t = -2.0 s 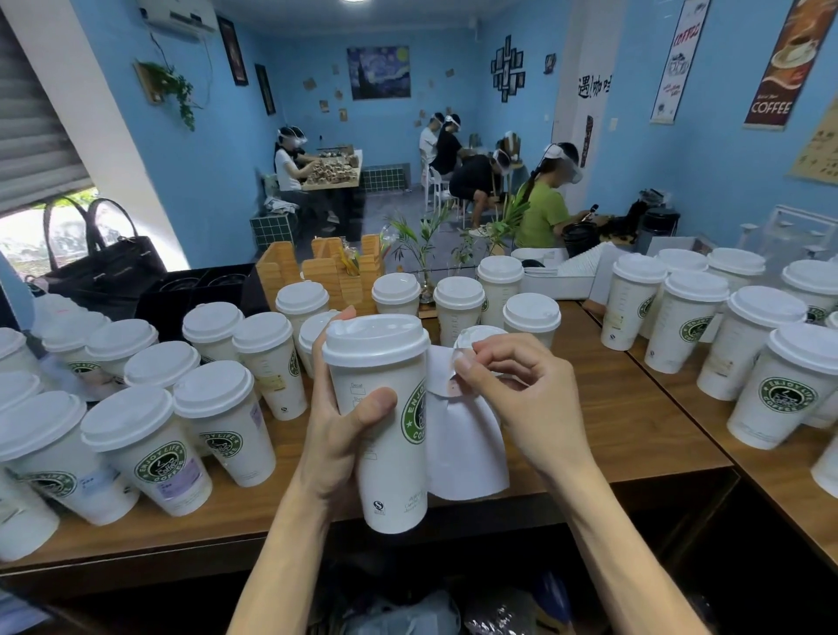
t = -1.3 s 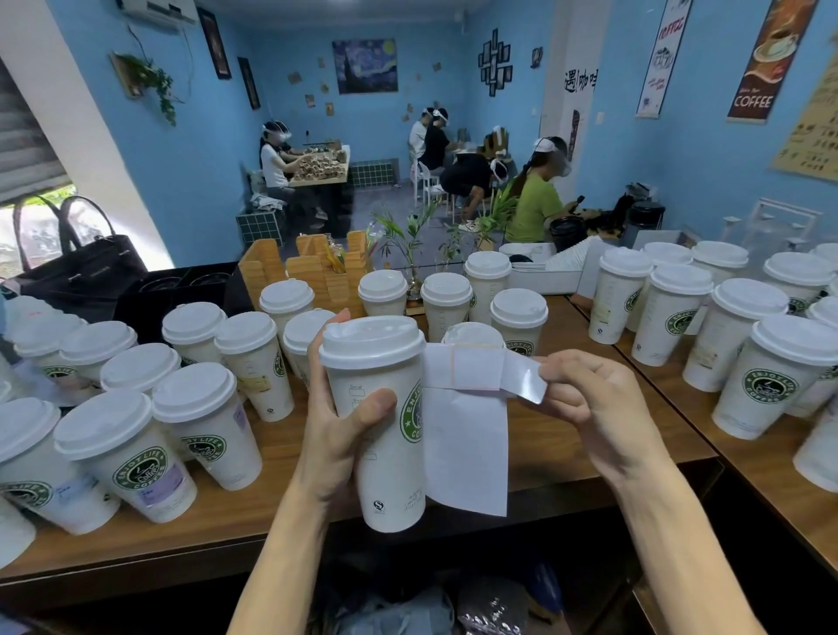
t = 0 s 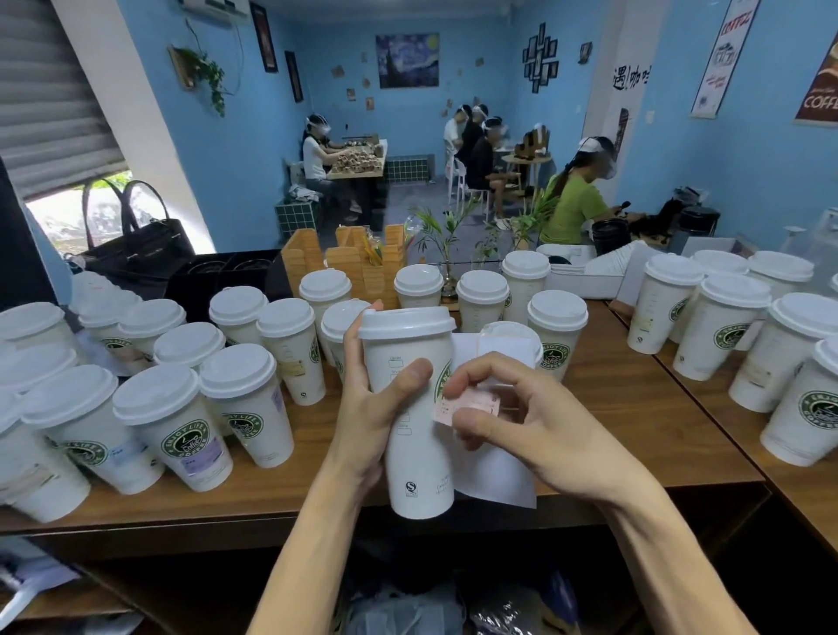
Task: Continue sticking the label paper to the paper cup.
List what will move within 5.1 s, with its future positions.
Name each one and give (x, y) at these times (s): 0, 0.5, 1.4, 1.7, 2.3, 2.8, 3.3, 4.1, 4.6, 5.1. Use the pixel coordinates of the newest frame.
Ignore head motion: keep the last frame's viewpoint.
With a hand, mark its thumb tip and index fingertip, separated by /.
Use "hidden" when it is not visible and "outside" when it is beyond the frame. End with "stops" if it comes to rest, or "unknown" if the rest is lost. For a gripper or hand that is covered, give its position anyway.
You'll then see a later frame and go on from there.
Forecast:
white lidded paper cup with green logo: (412, 411) (412, 410) (408, 412) (403, 420) (404, 430) (392, 440) (363, 468) (332, 379) (344, 396) (327, 399)
pink label sticker: (465, 406) (444, 422) (417, 422) (409, 429) (405, 442) (398, 444) (363, 484) (340, 407) (347, 422) (330, 422)
white label backing sheet: (495, 465) (481, 484) (473, 494) (474, 492) (472, 508) (448, 465) (437, 488) (462, 472) (464, 485) (449, 478)
left hand: (429, 370)/(388, 309) (431, 366)/(389, 311) (396, 340)/(401, 333) (382, 346)/(419, 332) (385, 356)/(412, 348) (373, 368)/(375, 347) (346, 409)/(374, 369) (334, 373)/(319, 324) (342, 392)/(331, 345) (323, 391)/(315, 344)
right hand: (450, 417)/(453, 397) (418, 423)/(439, 384) (416, 395)/(436, 323) (425, 400)/(416, 325) (397, 419)/(406, 354) (355, 429)/(411, 357) (408, 456)/(422, 399) (459, 445)/(467, 409) (459, 456)/(468, 423) (449, 445)/(460, 412)

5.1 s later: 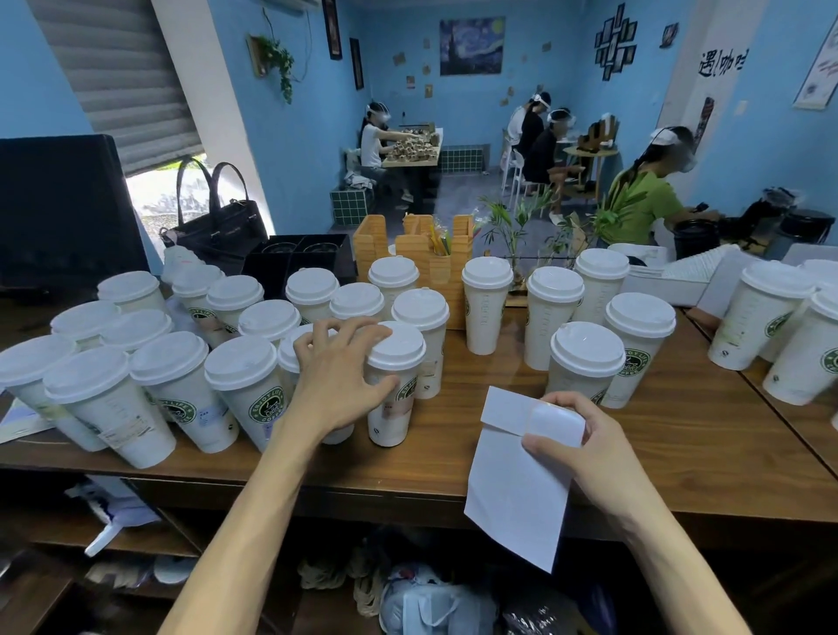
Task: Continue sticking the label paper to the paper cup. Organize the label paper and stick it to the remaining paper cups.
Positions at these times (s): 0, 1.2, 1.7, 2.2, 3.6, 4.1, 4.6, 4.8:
white lidded paper cup with green logo: (394, 384) (386, 387) (377, 380) stops
white label backing sheet: (521, 477) (507, 461) (303, 445) outside outside outside outside outside
left hand: (396, 376)/(389, 329) (408, 379)/(394, 354) (246, 421)/(238, 429) outside outside outside outside outside
right hand: (522, 443)/(536, 411) (509, 434)/(522, 399) (279, 432)/(288, 420) (1, 381)/(0, 446) outside outside outside outside

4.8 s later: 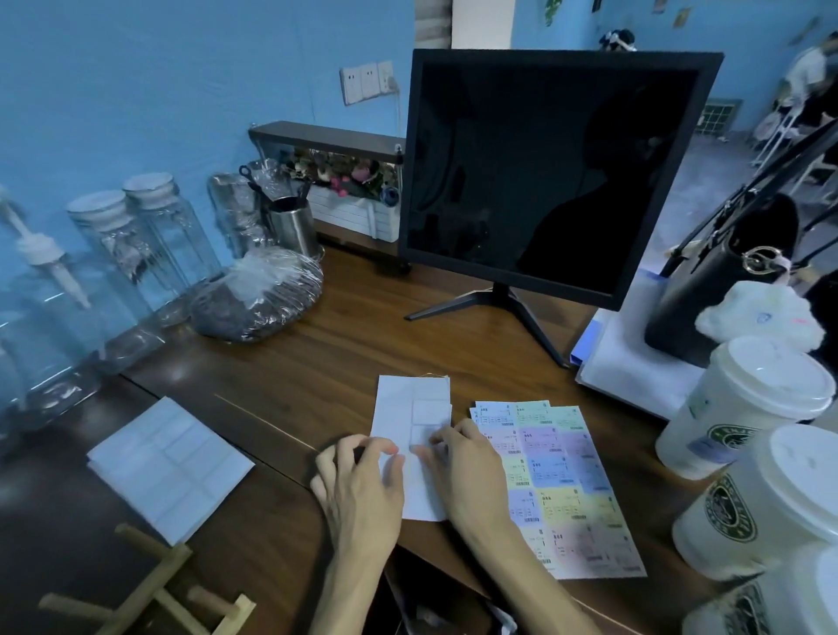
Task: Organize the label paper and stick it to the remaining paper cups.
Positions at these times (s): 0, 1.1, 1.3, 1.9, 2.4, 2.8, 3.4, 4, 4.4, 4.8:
white label backing sheet: (411, 439) (394, 443) (394, 443) (394, 443) (394, 443) hidden hidden hidden hidden hidden
multicolored label sheet: (574, 490) (531, 485) (536, 475) (571, 423) hidden hidden hidden hidden hidden hidden
light blue label sticker: hidden (500, 406) (498, 391) (539, 321) outside hidden hidden hidden hidden hidden
left hand: (397, 467)/(396, 460) (503, 404)/(507, 398) (503, 388)/(507, 381) (538, 362)/(540, 364) outside unknown
right hand: (422, 438)/(431, 439) (535, 444)/(561, 430) (544, 432)/(559, 431) (588, 393)/(595, 409) outside unknown

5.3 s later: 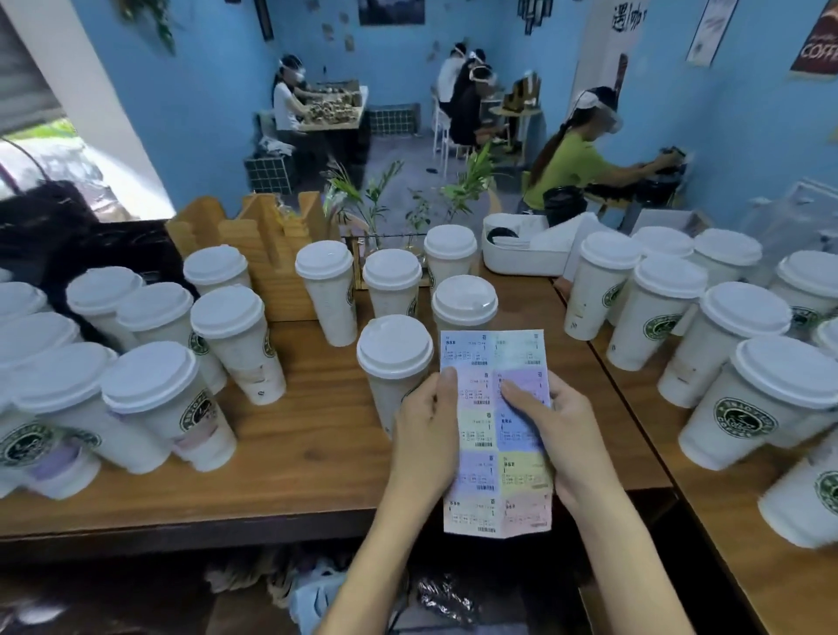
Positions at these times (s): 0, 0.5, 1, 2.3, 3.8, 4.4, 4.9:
multicolored label sheet: (496, 432) (499, 432) (491, 443) (476, 465) (492, 483) (485, 472) (438, 463)
light blue label sticker: (466, 348) (476, 361) (469, 374) hidden (464, 403) (442, 405) hidden
left hand: (452, 366)/(463, 413) (481, 383)/(458, 378) (463, 395)/(463, 381) (452, 402)/(455, 404) (451, 417)/(455, 406) (448, 439)/(442, 396) (435, 415)/(427, 382)
right hand: (506, 385)/(499, 380) (502, 384)/(497, 375) (490, 396)/(487, 388) (465, 408)/(461, 415) (469, 431)/(463, 423) (466, 430)/(489, 382) (436, 424)/(437, 393)

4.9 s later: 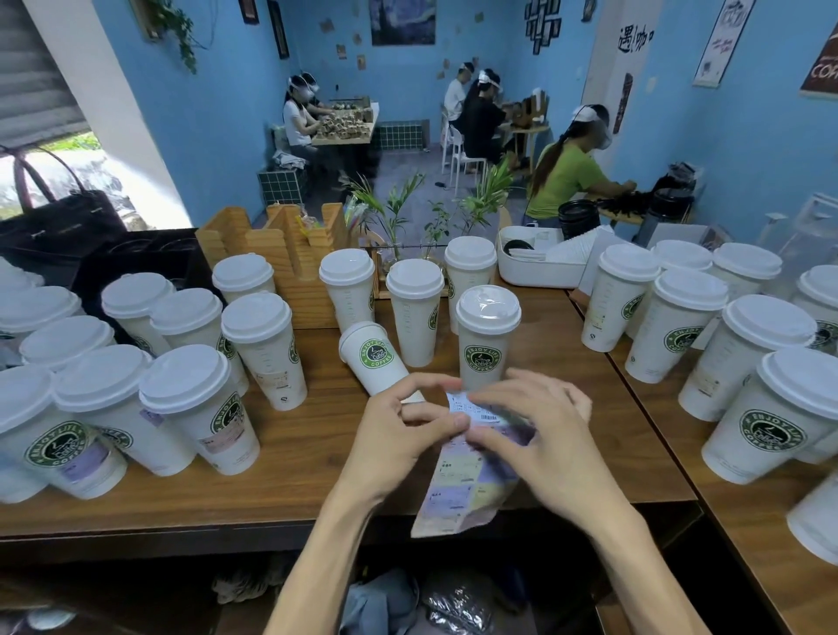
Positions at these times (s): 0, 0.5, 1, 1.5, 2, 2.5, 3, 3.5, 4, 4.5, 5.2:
multicolored label sheet: (469, 469) (473, 465) (466, 470) (468, 469) (466, 467) (455, 480) (453, 470) (448, 461) (450, 453) (448, 467) (445, 461)
left hand: (465, 421)/(457, 388) (467, 418)/(461, 411) (466, 411)/(463, 413) (474, 409)/(463, 407) (468, 418)/(463, 414) (466, 426)/(456, 418) (462, 422)/(443, 410) (460, 408)/(440, 402) (460, 397)/(420, 402) (457, 406)/(452, 411) (454, 402)/(450, 408)
right hand: (467, 430)/(466, 399) (470, 421)/(464, 417) (470, 408)/(466, 419) (468, 407)/(471, 417) (469, 403)/(464, 408) (454, 403)/(457, 415) (457, 396)/(459, 412) (461, 383)/(461, 404) (470, 377)/(467, 395) (461, 390)/(459, 404) (455, 400)/(454, 405)

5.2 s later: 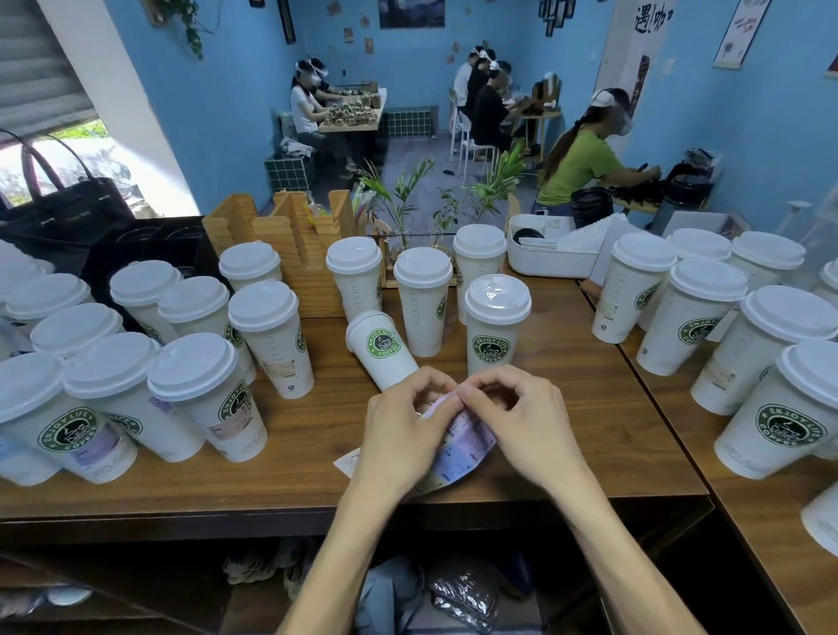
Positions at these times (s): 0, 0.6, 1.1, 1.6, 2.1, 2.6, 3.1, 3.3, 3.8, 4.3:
multicolored label sheet: (452, 452) (452, 452) (470, 435) (461, 460) (466, 465) (466, 465) (462, 468) (461, 469) (464, 475) (548, 460)
light blue label sticker: hidden hidden (446, 384) (456, 375) hidden hidden hidden hidden (460, 391) (398, 369)
left hand: (462, 392)/(457, 399) (449, 395)/(449, 388) (435, 382)/(439, 383) (443, 369)/(441, 362) (456, 373)/(469, 376) (454, 370)/(467, 378) (456, 374)/(465, 374) (455, 371)/(469, 374) (454, 378)/(462, 382) (374, 361)/(383, 360)
right hand: (463, 390)/(462, 396) (455, 394)/(459, 387) (465, 385)/(471, 351) (475, 386)/(476, 377) (471, 392)/(468, 377) (468, 392)/(468, 381) (471, 389)/(469, 380) (472, 390)/(468, 380) (480, 389)/(473, 378) (555, 388)/(559, 385)

